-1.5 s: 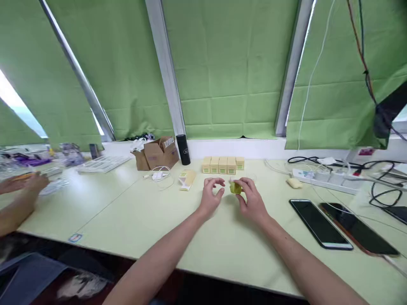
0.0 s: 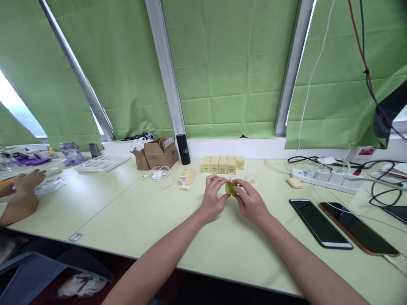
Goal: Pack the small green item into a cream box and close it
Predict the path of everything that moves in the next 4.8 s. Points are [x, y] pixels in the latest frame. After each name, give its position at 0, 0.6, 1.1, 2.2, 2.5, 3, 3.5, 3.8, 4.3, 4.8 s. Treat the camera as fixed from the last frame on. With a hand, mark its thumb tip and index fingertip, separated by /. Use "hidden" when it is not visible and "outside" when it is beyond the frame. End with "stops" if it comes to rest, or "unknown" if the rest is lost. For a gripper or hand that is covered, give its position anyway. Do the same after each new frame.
right hand: [238, 194]/[229, 188] [238, 194]/[228, 187] [238, 194]/[227, 186] [238, 193]/[228, 188] [239, 193]/[230, 186] [237, 192]/[233, 183] [235, 194]/[234, 179] [236, 194]/[234, 181] stops

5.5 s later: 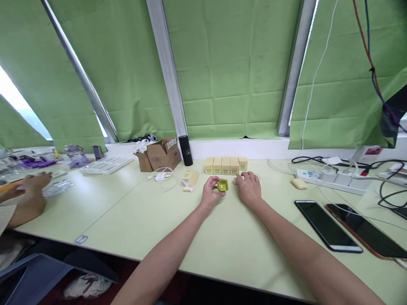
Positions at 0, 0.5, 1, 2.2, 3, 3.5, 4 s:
small green lid with loop: [223, 186] [224, 184] [226, 184] [227, 185] [230, 189] [232, 190] [233, 190]
small white insert: [236, 180] [236, 177] [243, 183] [243, 185] [237, 188] stops
left hand: [226, 194]/[219, 182] [228, 192]/[220, 181] [230, 193]/[222, 181] [228, 193]/[223, 181] [231, 196]/[231, 184] [232, 196]/[233, 184] [234, 197]/[234, 185]
right hand: [242, 184]/[237, 177] [237, 179]/[236, 176] [247, 183]/[244, 185] [241, 190]/[242, 183] [236, 187]/[236, 187] [237, 187]/[235, 188] [237, 188]/[234, 183]

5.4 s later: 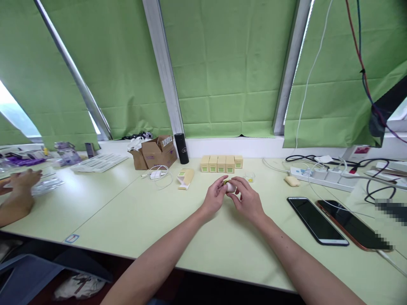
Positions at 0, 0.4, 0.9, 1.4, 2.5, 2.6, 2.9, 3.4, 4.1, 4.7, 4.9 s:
small white insert: [230, 187] [230, 189] [229, 186] [229, 186] [228, 186] [228, 186] [229, 186] [231, 185] [235, 180] [237, 185] [236, 185]
right hand: [231, 192]/[229, 182] [234, 192]/[227, 184] [234, 191]/[226, 184] [235, 191]/[225, 184] [234, 192]/[227, 185] [234, 192]/[227, 185] [233, 193]/[228, 183] [233, 191]/[232, 181] [235, 181]/[237, 180] [238, 180]/[235, 187] [239, 180]/[235, 188]

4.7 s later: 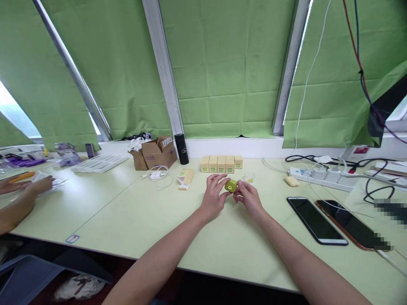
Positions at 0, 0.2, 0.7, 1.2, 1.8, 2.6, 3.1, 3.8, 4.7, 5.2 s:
small green lid with loop: [231, 186] [230, 185] [227, 181] [221, 180] [222, 179] [218, 178] [220, 177] [225, 180] [228, 183] [227, 184]
small white insert: [237, 186] [236, 185] [231, 182] [224, 183] [224, 183] [221, 180] [223, 181] [227, 184] [229, 187] hidden
clear plastic jar with yellow sticker: [249, 178] [249, 178] [249, 178] [249, 178] [248, 179] [237, 186] [234, 191] [232, 191] [230, 191] [227, 192]
left hand: [229, 191]/[232, 180] [229, 191]/[230, 178] [228, 184]/[228, 180] [220, 178]/[223, 186] [221, 178]/[223, 185] [218, 176]/[220, 180] [219, 177]/[221, 180] [223, 181]/[222, 180] [226, 184]/[224, 180] [225, 184]/[225, 181]
right hand: [238, 180]/[235, 187] [239, 180]/[235, 188] [238, 182]/[233, 190] [252, 182]/[257, 173] [245, 180]/[250, 175] [242, 181]/[237, 181] [229, 189]/[234, 183] [238, 183]/[237, 185] [234, 187]/[236, 185] [228, 192]/[231, 182]

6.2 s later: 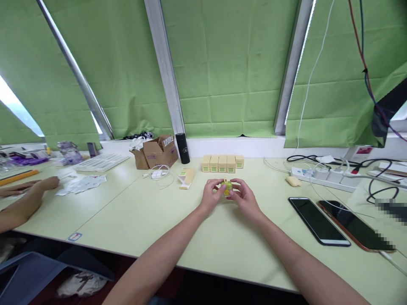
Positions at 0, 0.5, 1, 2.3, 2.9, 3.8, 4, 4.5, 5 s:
clear plastic jar with yellow sticker: [228, 192] [228, 191] [230, 190] [235, 186] [231, 189] [226, 195] stops
left hand: [226, 184]/[227, 180] [226, 183]/[225, 179] [228, 187]/[227, 181] [226, 184]/[225, 178] [234, 193]/[230, 180] [230, 199]/[229, 188] [230, 200]/[230, 189] [215, 183]/[215, 179] [188, 179]/[186, 175]
right hand: [228, 191]/[231, 182] [229, 189]/[232, 181] [232, 187]/[232, 181] [239, 183]/[241, 178] [233, 190]/[240, 177] [241, 184]/[245, 179] stops

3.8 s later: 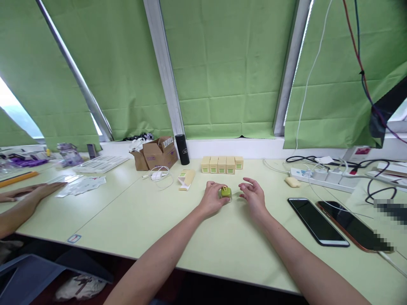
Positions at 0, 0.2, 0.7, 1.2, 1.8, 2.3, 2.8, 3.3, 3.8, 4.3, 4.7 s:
cream paper box with open flaps: [186, 179] [186, 179] [186, 179] [188, 175] [202, 170] [235, 175] [241, 176] [227, 186] [227, 186] [220, 178] [220, 174]
left hand: [230, 200]/[229, 189] [230, 201]/[229, 190] [215, 184]/[214, 180] [187, 180]/[186, 176] [199, 179]/[203, 178] [227, 195]/[232, 195] [223, 189]/[223, 182] [224, 190]/[223, 179] [222, 192]/[220, 187] [222, 187]/[216, 173] [216, 179]/[207, 167]
right hand: [241, 185]/[244, 180] [240, 186]/[244, 180] [240, 185]/[244, 180] [240, 186]/[243, 181] [239, 185]/[240, 181] [233, 183]/[236, 178] [238, 184]/[242, 180] [241, 195]/[231, 178] [242, 188]/[240, 177] stops

